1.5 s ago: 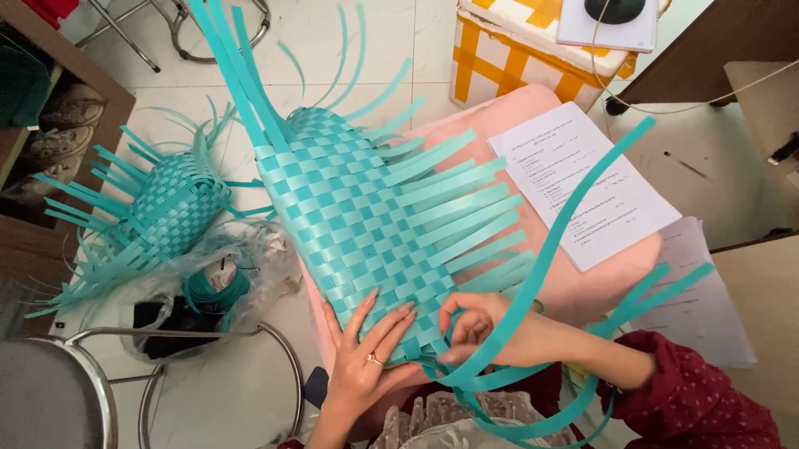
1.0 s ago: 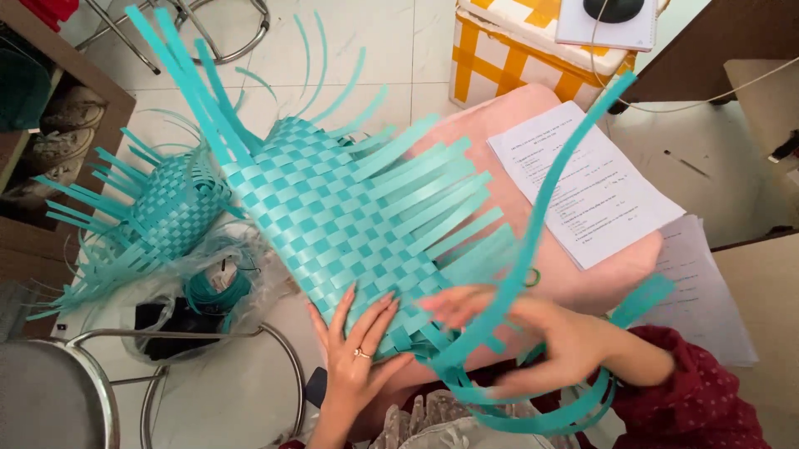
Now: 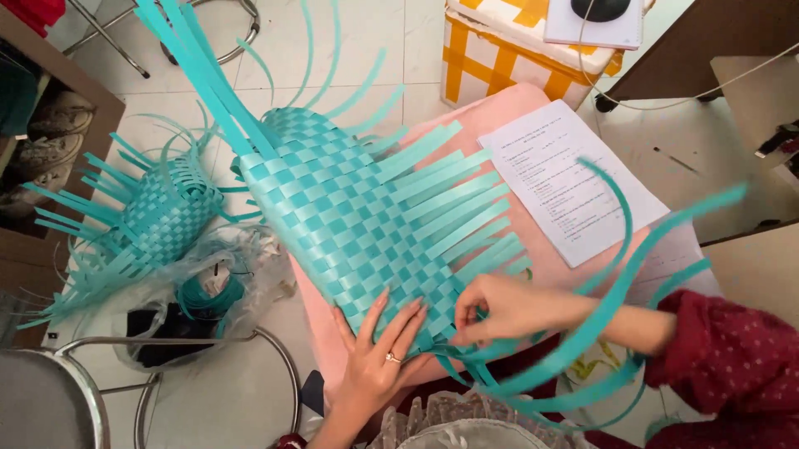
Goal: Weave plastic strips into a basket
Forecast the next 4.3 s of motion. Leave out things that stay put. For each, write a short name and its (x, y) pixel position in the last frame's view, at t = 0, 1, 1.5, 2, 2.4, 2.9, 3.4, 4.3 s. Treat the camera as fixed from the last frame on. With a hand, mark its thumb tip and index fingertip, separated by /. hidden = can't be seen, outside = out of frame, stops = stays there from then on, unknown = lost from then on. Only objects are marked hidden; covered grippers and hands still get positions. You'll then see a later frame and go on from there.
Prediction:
teal woven basket: (347, 231) (350, 234) (331, 238) (323, 236) (320, 231) (328, 235) (334, 236) (323, 236)
long teal plastic strip: (618, 287) (618, 287) (618, 287) (618, 287) (618, 287) (618, 287) (618, 287) (636, 238)
left hand: (432, 347)/(424, 310) (420, 346)/(429, 334) (415, 339)/(427, 330) (410, 345)/(415, 343) (421, 356)/(404, 307) (420, 351)/(413, 308) (413, 342)/(416, 308) (420, 340)/(398, 307)
right hand: (453, 348)/(465, 343) (445, 360)/(470, 359) (447, 333)/(454, 331) (435, 351)/(445, 322) (458, 351)/(425, 326) (446, 345)/(419, 322) (472, 362)/(433, 334) (709, 146)/(665, 99)

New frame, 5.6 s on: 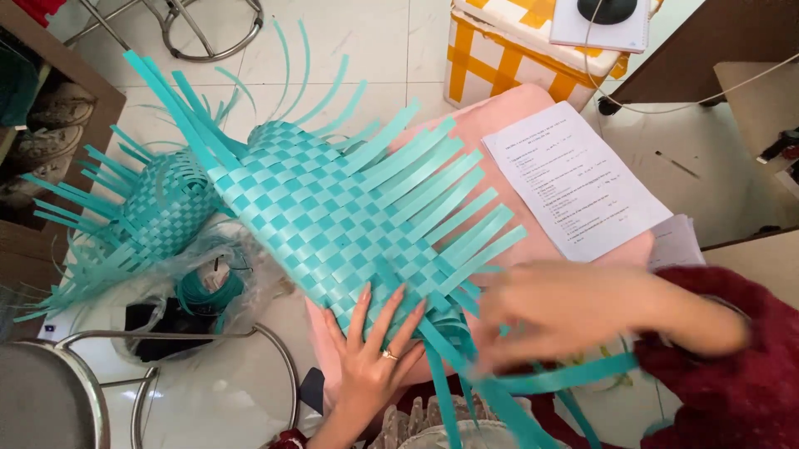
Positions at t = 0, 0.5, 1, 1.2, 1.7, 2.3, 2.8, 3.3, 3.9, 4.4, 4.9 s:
teal woven basket: (327, 231) (314, 235) (310, 236) (309, 238) (311, 237) (312, 237) (316, 233) (330, 225) (318, 231) (326, 238) (323, 238)
left hand: (426, 339)/(423, 307) (416, 335)/(402, 319) (414, 332)/(366, 307) (414, 332)/(367, 307) (414, 330)/(370, 307) (413, 330)/(367, 303) (415, 328)/(387, 290) (401, 305)/(413, 276) (404, 311)/(406, 268) (391, 309)/(398, 264) (393, 309)/(400, 269)
right hand: (469, 370)/(507, 353) (391, 280)/(398, 276) (421, 291)/(408, 273) (416, 296)/(402, 279) (407, 295)/(394, 279) (429, 307)/(411, 292) (421, 309)/(414, 292) (429, 318)/(454, 307) (464, 307)/(455, 295) (462, 324)/(459, 312) (450, 322)/(452, 314)

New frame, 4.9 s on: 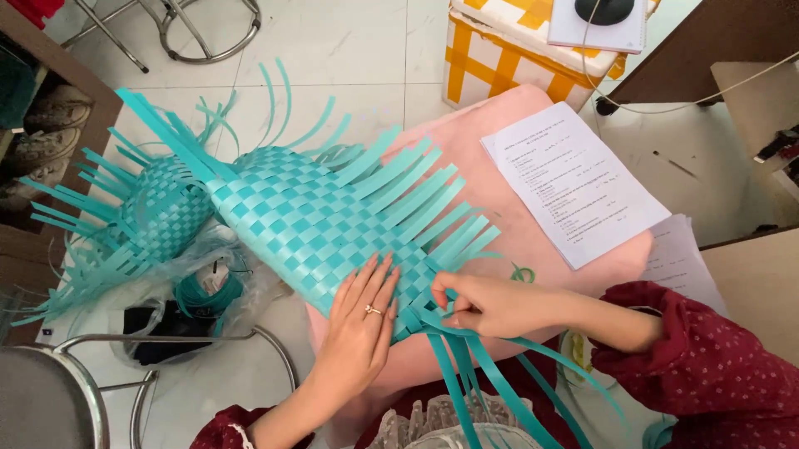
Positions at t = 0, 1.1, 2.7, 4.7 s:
teal woven basket: (322, 237) (317, 241) (300, 277) (331, 220)
left hand: (392, 307)/(400, 267) (416, 337)/(421, 294) (426, 358)/(443, 318) (425, 299)/(403, 263)
right hand: (449, 320)/(452, 313) (452, 337)/(452, 324) (432, 303)/(424, 284) (537, 77)/(549, 9)

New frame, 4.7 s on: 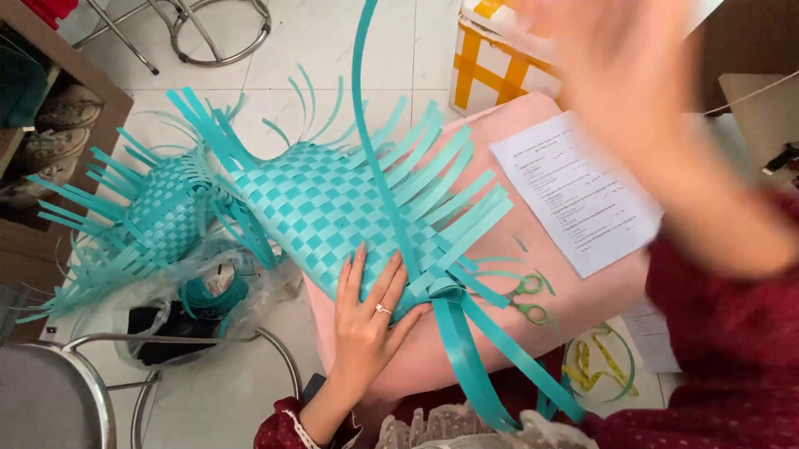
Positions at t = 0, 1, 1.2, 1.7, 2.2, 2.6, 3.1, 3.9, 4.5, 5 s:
teal woven basket: (337, 224) (346, 220) (346, 220) (355, 216) (361, 219) (358, 216) (352, 215) (339, 215) (343, 212) (351, 215)
long teal plastic strip: (365, 131) (381, 136) (383, 129) (419, 165) (430, 178) (428, 178) (405, 189) (378, 145) (396, 143) (395, 121)
left hand: (429, 304)/(408, 268) (410, 308)/(389, 282) (408, 301)/(393, 273) (416, 306)/(399, 276) (413, 309)/(404, 283) (411, 307)/(402, 278) (446, 306)/(405, 246) (419, 302)/(402, 270) (415, 301)/(414, 283) (375, 253)/(313, 240)
right hand: (542, 88)/(555, 23) (401, 236)/(402, 239) (394, 226)/(394, 231) (432, 275)/(429, 256) (430, 235)/(426, 233) (434, 249)/(449, 256) (412, 255)/(414, 238) (402, 236)/(404, 238) (417, 234)/(413, 234) (424, 226)/(422, 227)

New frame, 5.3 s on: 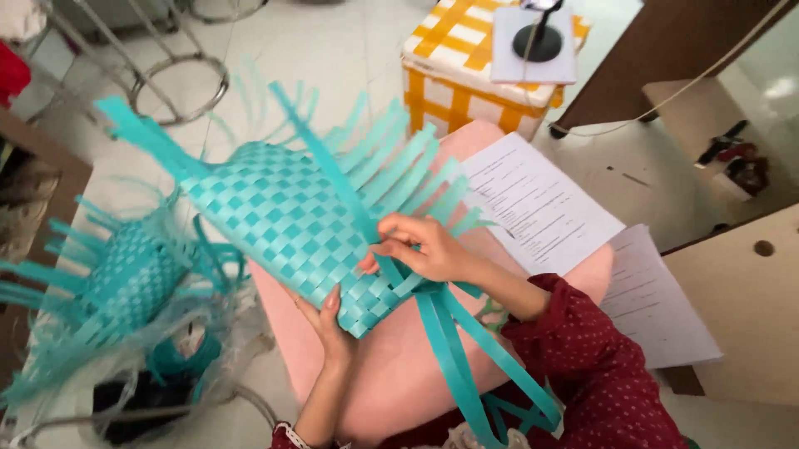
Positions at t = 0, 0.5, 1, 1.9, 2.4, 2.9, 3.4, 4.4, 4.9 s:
teal woven basket: (300, 231) (274, 210) (290, 207) (346, 223) (333, 236) (325, 238) stops
long teal plastic strip: (331, 175) (279, 143) (316, 109) (613, 339) (598, 357) (601, 404) (602, 438) (504, 410) (488, 427)
left hand: (330, 284)/(276, 272) (342, 285)/(277, 273) (385, 282)/(275, 269) (398, 318)/(301, 278) (379, 321)/(290, 289) (372, 322)/(285, 291) (369, 323)/(279, 291) (373, 329)/(276, 298) (371, 330)/(274, 300)
right hand: (381, 244)/(383, 243) (374, 242)/(375, 241) (404, 241)/(409, 250) (709, 345)/(692, 327) (623, 331)/(622, 325) unknown

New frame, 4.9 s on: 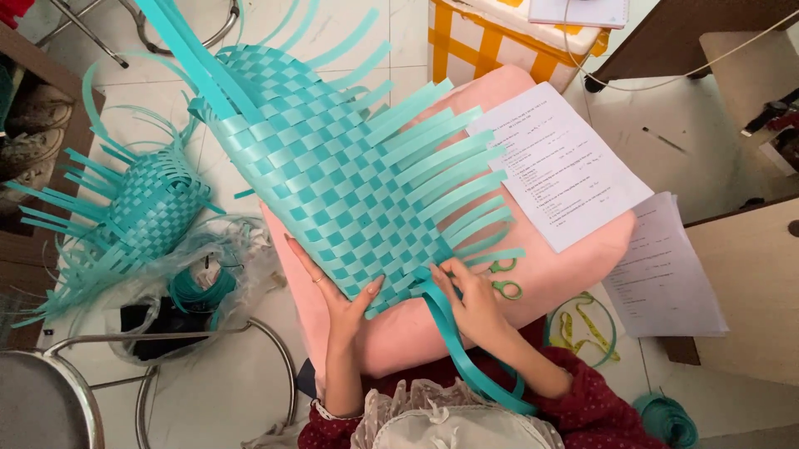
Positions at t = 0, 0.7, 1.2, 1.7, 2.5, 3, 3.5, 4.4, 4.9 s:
teal woven basket: (327, 187) (325, 188) (317, 191) (328, 179) (323, 187) (320, 188) (327, 184) (330, 189) (313, 196)
long teal plastic strip: (487, 380) (487, 378) (480, 377) (513, 354) (419, 231) (413, 184) (407, 129) (367, 131) (444, 156)
left hand: (377, 281)/(278, 245) (377, 280)/(287, 247) (379, 286)/(293, 252) (379, 289)/(293, 249) (373, 286)/(284, 250) (373, 292)/(290, 250) (373, 287)/(282, 247) (373, 277)/(287, 247) (370, 282)/(282, 257)
right hand: (437, 274)/(441, 286) (439, 290)/(442, 299) (428, 284)/(430, 293) (422, 279)/(428, 288) (444, 196)/(461, 207) unknown

